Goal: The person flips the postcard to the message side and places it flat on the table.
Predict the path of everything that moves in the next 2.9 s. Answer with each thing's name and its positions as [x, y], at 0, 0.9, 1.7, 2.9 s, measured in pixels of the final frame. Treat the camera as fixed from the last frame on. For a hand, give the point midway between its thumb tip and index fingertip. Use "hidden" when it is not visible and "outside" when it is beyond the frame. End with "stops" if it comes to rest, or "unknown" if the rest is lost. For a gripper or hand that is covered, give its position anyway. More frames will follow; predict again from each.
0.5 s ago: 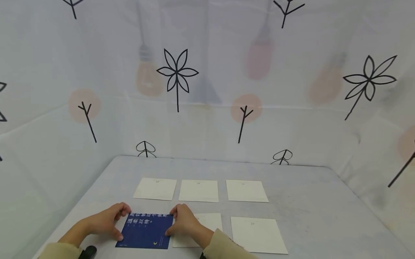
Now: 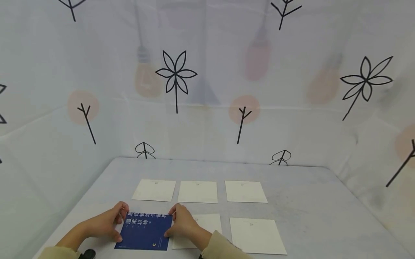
blue postcard with white message side: [145, 232] [145, 215] [138, 209] [138, 224]
left hand: [129, 227] [128, 217] [121, 214] [122, 219]
right hand: [172, 227] [171, 219] [167, 211] [168, 220]

